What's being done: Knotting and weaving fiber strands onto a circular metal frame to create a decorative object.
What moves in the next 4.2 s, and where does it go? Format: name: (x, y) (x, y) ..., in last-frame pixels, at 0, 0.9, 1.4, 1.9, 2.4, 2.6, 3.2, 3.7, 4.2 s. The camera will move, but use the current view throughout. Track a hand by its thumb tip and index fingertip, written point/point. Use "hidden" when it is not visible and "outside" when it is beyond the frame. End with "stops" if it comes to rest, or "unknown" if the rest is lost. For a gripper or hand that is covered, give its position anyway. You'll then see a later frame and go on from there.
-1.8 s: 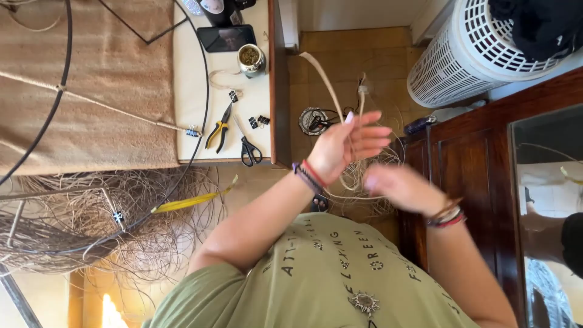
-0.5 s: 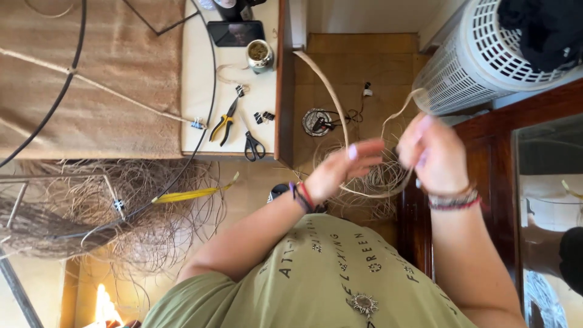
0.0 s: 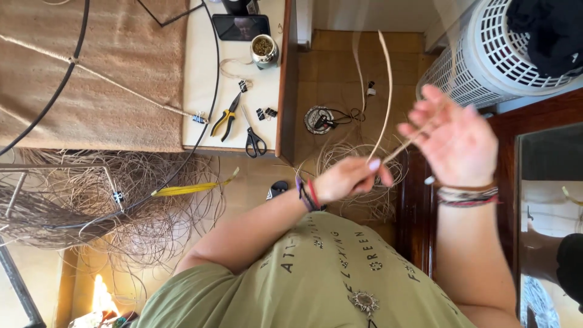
long tan fiber strand: (381, 162) (388, 160) (344, 192) (355, 165) (320, 162) (325, 161) (313, 133) (238, 168) (150, 200)
left hand: (376, 159)/(389, 180) (374, 177)/(390, 183) (347, 117)/(369, 129) (313, 139)/(338, 138) (312, 120)/(338, 107) (327, 135)/(346, 131) (326, 163)/(337, 171) (207, 159)/(219, 136) (89, 194)/(113, 174)
right hand: (457, 111)/(420, 96) (404, 102)/(379, 95) (359, 200)/(362, 212) (377, 161)/(375, 173) (357, 147)/(351, 129) (341, 129)/(334, 138) (312, 115)/(309, 129) (256, 160)/(249, 167) (185, 198)/(180, 201)

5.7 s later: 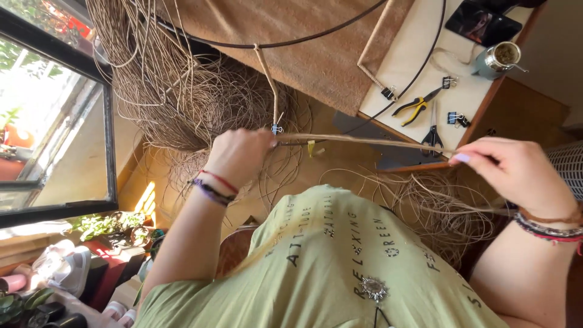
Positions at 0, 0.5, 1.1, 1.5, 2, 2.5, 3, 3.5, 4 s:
long tan fiber strand: (364, 140) (368, 141) (371, 146) (382, 165) (381, 174) (359, 153) (336, 141) (330, 138) (297, 113)
left hand: (269, 147)/(264, 146) (290, 158)/(307, 142) (268, 157)/(281, 141) (374, 168)/(370, 162) (391, 183)/(395, 125) (350, 175)/(345, 114) (265, 148)/(264, 138) (286, 144)/(284, 133) (239, 121)/(240, 136)
right hand: (464, 157)/(452, 160) (434, 154)/(423, 153) (437, 156)/(430, 160) (386, 166)/(386, 166) (382, 159)/(384, 164) (387, 157)/(382, 159) (397, 151)/(392, 152) (377, 144)/(374, 152) (368, 107)/(364, 115)

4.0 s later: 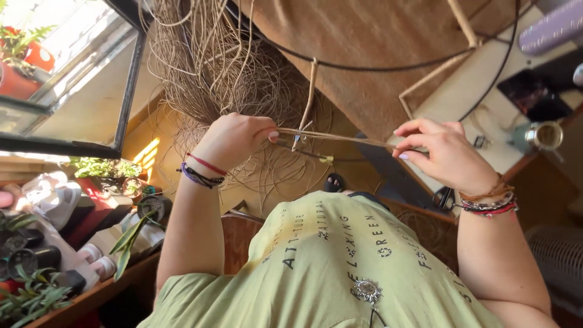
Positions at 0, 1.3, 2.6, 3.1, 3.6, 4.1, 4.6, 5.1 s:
long tan fiber strand: (332, 137) (300, 79) outside outside outside outside outside outside
left hand: (274, 128)/(270, 141) (221, 37)/(221, 39) outside outside outside outside outside outside
right hand: (403, 153)/(396, 159) (375, 120)/(383, 133) outside outside outside outside outside outside

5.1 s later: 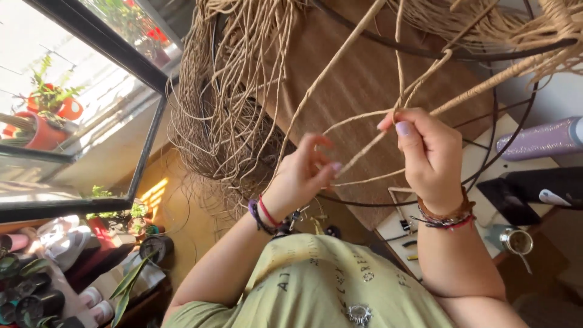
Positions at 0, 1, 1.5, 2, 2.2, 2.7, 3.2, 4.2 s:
long tan fiber strand: (378, 132) (378, 139) (372, 142) (374, 118) (361, 133) (346, 139) (362, 112) (354, 131)
left hand: (338, 171)/(335, 144) (330, 142)/(320, 148) (330, 140)/(322, 146) (367, 104)/(356, 111) (309, 152)/(305, 160) (297, 151)/(295, 150) (347, 134)/(346, 124) (327, 148)/(318, 148)
right hand: (402, 122)/(384, 128) (402, 124)/(380, 127) (401, 120)/(379, 125) (397, 111)/(379, 116) (394, 114)/(374, 116) (380, 119)/(360, 126) (379, 122)/(361, 132) (386, 128)/(364, 131)

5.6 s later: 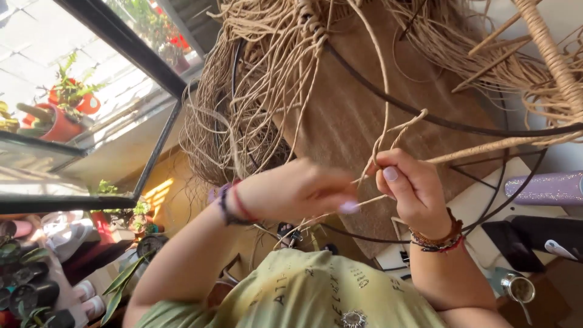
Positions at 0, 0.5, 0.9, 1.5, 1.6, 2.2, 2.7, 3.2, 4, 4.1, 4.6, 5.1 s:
long tan fiber strand: (367, 170) (373, 158) (361, 166) (369, 159) (341, 176) (334, 171) (372, 160) (391, 130) (367, 126) (362, 125) (377, 100) (382, 109)
left hand: (360, 207)/(351, 206) (377, 176)/(362, 160) (364, 209)/(349, 178) (363, 181)/(347, 178) (304, 206)/(291, 203) (264, 203)/(257, 202) (364, 172)/(357, 183) (358, 99)/(361, 134) (393, 98)/(419, 76) (390, 98)/(409, 78) (399, 45)/(388, 47) (368, 146)/(377, 124)
right hand: (389, 165)/(374, 172) (388, 164)/(372, 177) (380, 163)/(369, 167) (385, 163)/(370, 167) (390, 164)/(374, 167) (392, 164)/(373, 163) (389, 171)/(396, 160) (437, 155)/(422, 148) (392, 149)/(379, 173) (391, 145)/(379, 174) (371, 162)/(368, 187) (365, 148)/(353, 154)

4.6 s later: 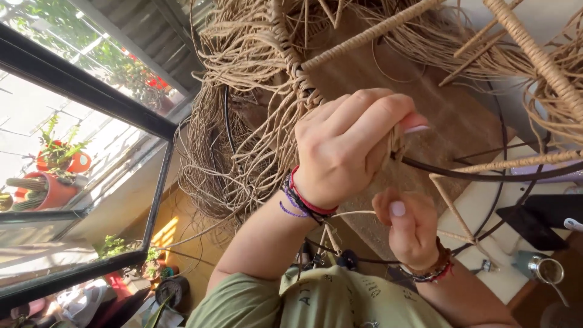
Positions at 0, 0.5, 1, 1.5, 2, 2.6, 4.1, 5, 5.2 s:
long tan fiber strand: (394, 150) (401, 156) (382, 161) (395, 153) (399, 150) (390, 153) (319, 166) (310, 145) hidden
left hand: (421, 117)/(406, 113) (399, 206)/(406, 185) (382, 190)/(378, 132) (384, 158)/(410, 176) (393, 160)/(410, 144) (403, 157)/(412, 153) (192, 229)/(181, 207) (366, 290)/(396, 289) outside
right hand: (395, 204)/(395, 224) (387, 192)/(374, 195) (366, 202)/(352, 200) (425, 154)/(411, 138) (437, 152)/(408, 131) (426, 167)/(417, 125) (291, 175)/(289, 190) (371, 267)/(369, 233) outside/(488, 316)

